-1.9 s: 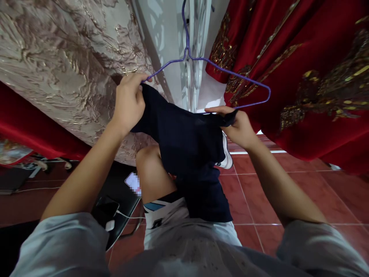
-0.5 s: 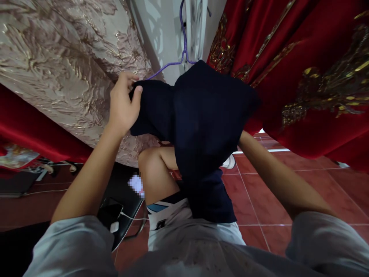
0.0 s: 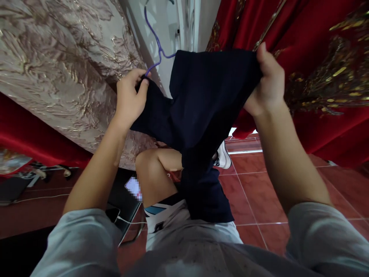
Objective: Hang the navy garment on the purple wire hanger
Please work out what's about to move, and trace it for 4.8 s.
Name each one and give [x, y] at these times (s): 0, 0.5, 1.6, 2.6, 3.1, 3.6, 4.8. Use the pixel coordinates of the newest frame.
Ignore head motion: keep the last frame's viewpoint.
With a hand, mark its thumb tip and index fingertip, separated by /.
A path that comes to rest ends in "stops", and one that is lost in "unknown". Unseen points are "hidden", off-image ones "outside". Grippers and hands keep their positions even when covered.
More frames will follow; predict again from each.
navy garment: [199, 123] [172, 177] [189, 141] [190, 147] [188, 152] [185, 155] [186, 149]
purple wire hanger: [161, 54] [133, 134] [203, 38] [193, 59] [194, 61] [199, 63] [203, 65]
left hand: [152, 84]/[149, 79] [159, 119]/[153, 125] unknown
right hand: [259, 50]/[232, 63] [188, 138]/[185, 108] [243, 99]/[259, 69] [234, 117]/[243, 87] [237, 122]/[237, 78] [240, 124]/[250, 91] [196, 150]/[197, 158]

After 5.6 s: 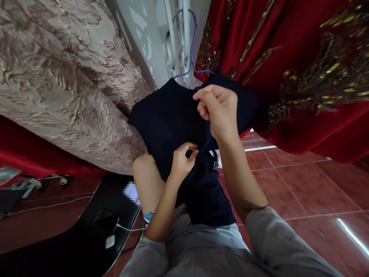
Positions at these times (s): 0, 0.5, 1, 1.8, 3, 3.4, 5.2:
navy garment: [179, 135] [188, 149] [193, 153] [200, 173] [193, 160] [189, 155] [202, 131]
purple wire hanger: [192, 66] [192, 66] [192, 66] [192, 66] [201, 64] [199, 63] [190, 62]
left hand: [196, 150]/[197, 148] [167, 96]/[165, 98] [155, 139]/[157, 142] [201, 147]/[209, 140] unknown
right hand: [198, 84]/[197, 99] [192, 126]/[195, 132] [202, 151]/[202, 157] [202, 162]/[191, 152] [212, 116]/[222, 124] [209, 121]/[216, 128] [264, 76]/[237, 97]

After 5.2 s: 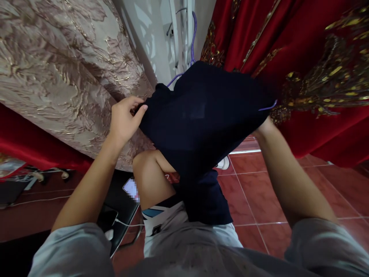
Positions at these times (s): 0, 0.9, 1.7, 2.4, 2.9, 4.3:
navy garment: [202, 131] [209, 127] [180, 170] [180, 154] [182, 140] [184, 141]
purple wire hanger: [192, 62] [231, 39] [125, 114] [148, 92] hidden [173, 67]
left hand: [145, 108]/[143, 103] [157, 113]/[158, 109] [134, 114]/[139, 115] [130, 119]/[125, 104] [167, 132]/[166, 119] [185, 155]/[185, 158]
right hand: [266, 78]/[239, 97] [287, 115]/[282, 135] [199, 180]/[188, 167] [222, 82]/[223, 101] unknown

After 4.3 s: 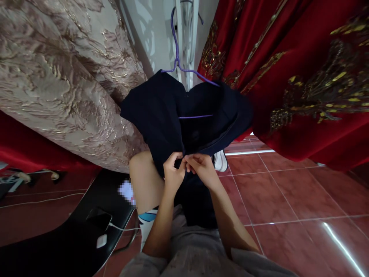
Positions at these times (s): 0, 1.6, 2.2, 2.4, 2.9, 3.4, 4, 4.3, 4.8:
navy garment: [184, 142] [179, 145] [192, 151] [193, 161] [200, 184] [186, 160] [183, 158] [188, 155] [202, 133]
left hand: [185, 157]/[185, 159] [137, 81]/[137, 79] unknown
right hand: [185, 154]/[185, 162] [186, 125]/[190, 134] [202, 150]/[202, 158] [207, 148]/[206, 150] [189, 167]/[185, 157] [197, 128]/[186, 116] [209, 120]/[217, 126] [226, 129]/[220, 113] [257, 97]/[260, 100]

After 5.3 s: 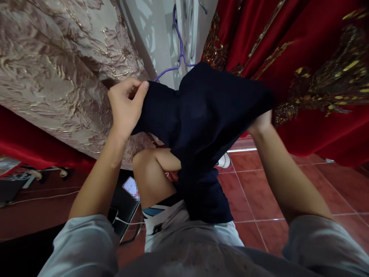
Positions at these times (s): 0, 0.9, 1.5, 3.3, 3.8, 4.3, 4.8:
navy garment: [202, 127] [206, 122] [191, 152] [183, 137] [180, 146] [186, 143] [183, 141]
purple wire hanger: [182, 59] [180, 34] [132, 102] [198, 32] [190, 54] [198, 60] [198, 60]
left hand: [146, 81]/[143, 91] [152, 65]/[150, 48] [148, 103]/[155, 109] [147, 122]/[143, 116] [155, 135]/[149, 129] unknown

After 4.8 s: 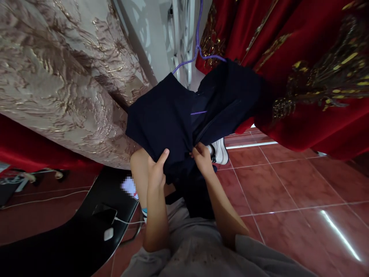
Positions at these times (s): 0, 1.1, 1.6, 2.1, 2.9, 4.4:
navy garment: [182, 138] [178, 127] [192, 142] [186, 128] [202, 173] [182, 155]
left hand: [166, 148]/[158, 142] [189, 147]/[189, 151] [199, 96]/[197, 97] [143, 118]/[145, 120] [206, 137]/[208, 139] [152, 143]/[149, 156]
right hand: [189, 145]/[194, 151] [204, 78]/[203, 96] [197, 95]/[201, 108] [183, 139]/[188, 146] [192, 156]/[193, 138] [188, 104]/[192, 113]

